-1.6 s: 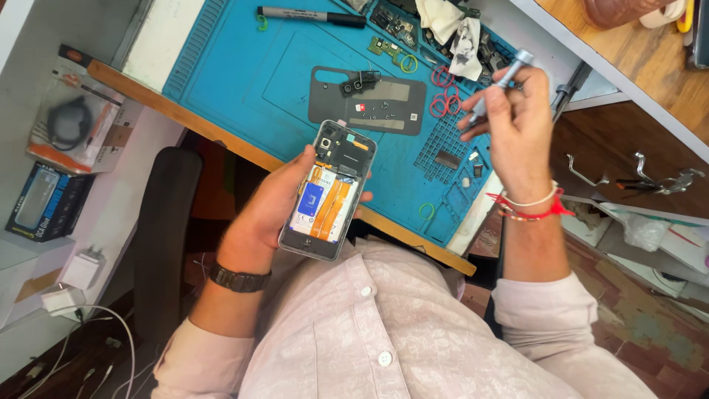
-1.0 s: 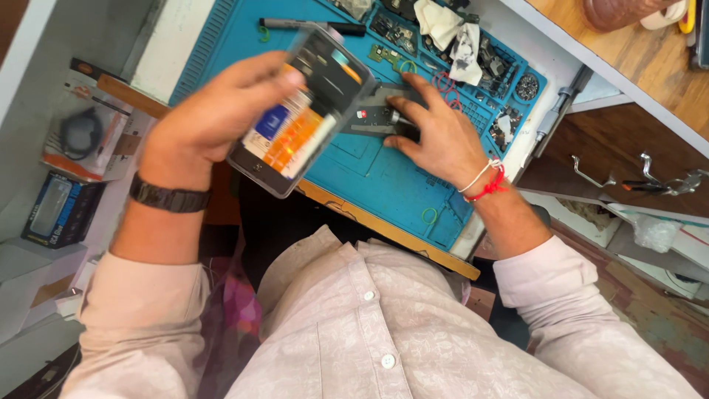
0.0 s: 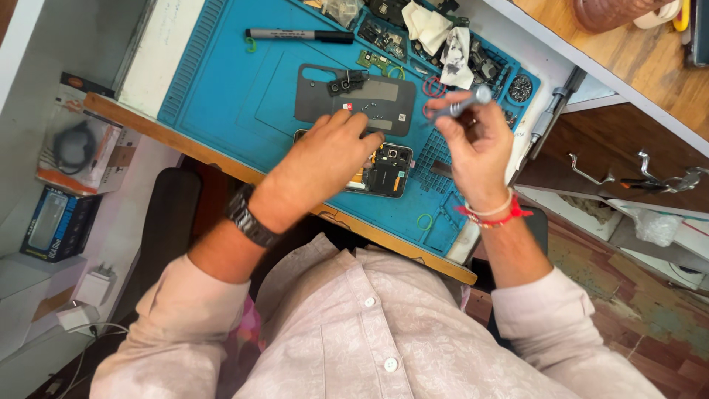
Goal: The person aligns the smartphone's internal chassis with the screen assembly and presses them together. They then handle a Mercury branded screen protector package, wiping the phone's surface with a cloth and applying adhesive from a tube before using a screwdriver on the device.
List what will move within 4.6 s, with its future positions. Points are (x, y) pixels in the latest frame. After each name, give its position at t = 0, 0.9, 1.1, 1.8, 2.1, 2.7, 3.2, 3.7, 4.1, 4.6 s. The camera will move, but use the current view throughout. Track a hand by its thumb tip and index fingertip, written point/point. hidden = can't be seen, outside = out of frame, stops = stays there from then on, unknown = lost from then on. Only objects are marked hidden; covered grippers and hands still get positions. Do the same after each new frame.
opened smartphone with exposed internals: (357, 165) (341, 158) stops
silver precision screwdriver: (458, 105) (439, 103) (443, 124) (443, 123) (444, 124) (444, 125) (452, 126) (455, 125) (450, 127) (446, 127)
left hand: (366, 161)/(378, 140) (359, 195)/(371, 150) (359, 194)/(371, 156) (362, 194)/(369, 164) (361, 194)/(369, 164) (404, 192)/(397, 145) (406, 188)/(396, 148) (406, 185)/(398, 145) (403, 182)/(389, 143) (404, 184)/(384, 144)
right hand: (439, 117)/(452, 99) (421, 116)/(468, 79) (427, 132)/(478, 99) (424, 132)/(475, 100) (424, 131)/(475, 99) (422, 133)/(475, 103) (432, 131)/(492, 104) (434, 131)/(494, 106) (427, 136)/(487, 110) (422, 137)/(481, 109)

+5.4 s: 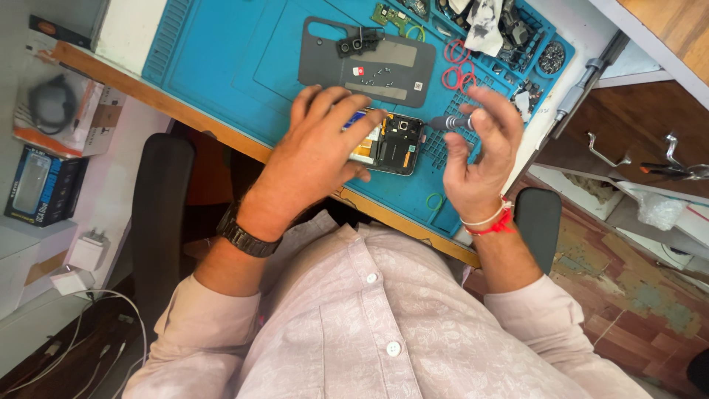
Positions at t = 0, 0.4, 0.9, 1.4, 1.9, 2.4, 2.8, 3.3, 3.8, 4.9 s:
silver precision screwdriver: (453, 122) (454, 124) (453, 121) (461, 84) (449, 55) (435, 51) (431, 51) (483, 41) (486, 66) (477, 69)
left hand: (365, 176)/(381, 115) (365, 176)/(381, 127) (366, 178)/(385, 141) (366, 182)/(383, 142) (374, 185)/(386, 138) (374, 183)/(382, 132) (382, 177)/(381, 125) (383, 177)/(375, 126) (387, 171)/(375, 116) (412, 154)/(408, 102)
right hand: (448, 130)/(479, 114) (443, 130)/(475, 112) (448, 131)/(476, 113) (430, 104)/(492, 58) (421, 75)/(488, 33) (407, 71)/(473, 22) (406, 70)/(451, 23) (462, 42)/(473, 31) (460, 66)/(475, 54) (451, 78)/(475, 59)

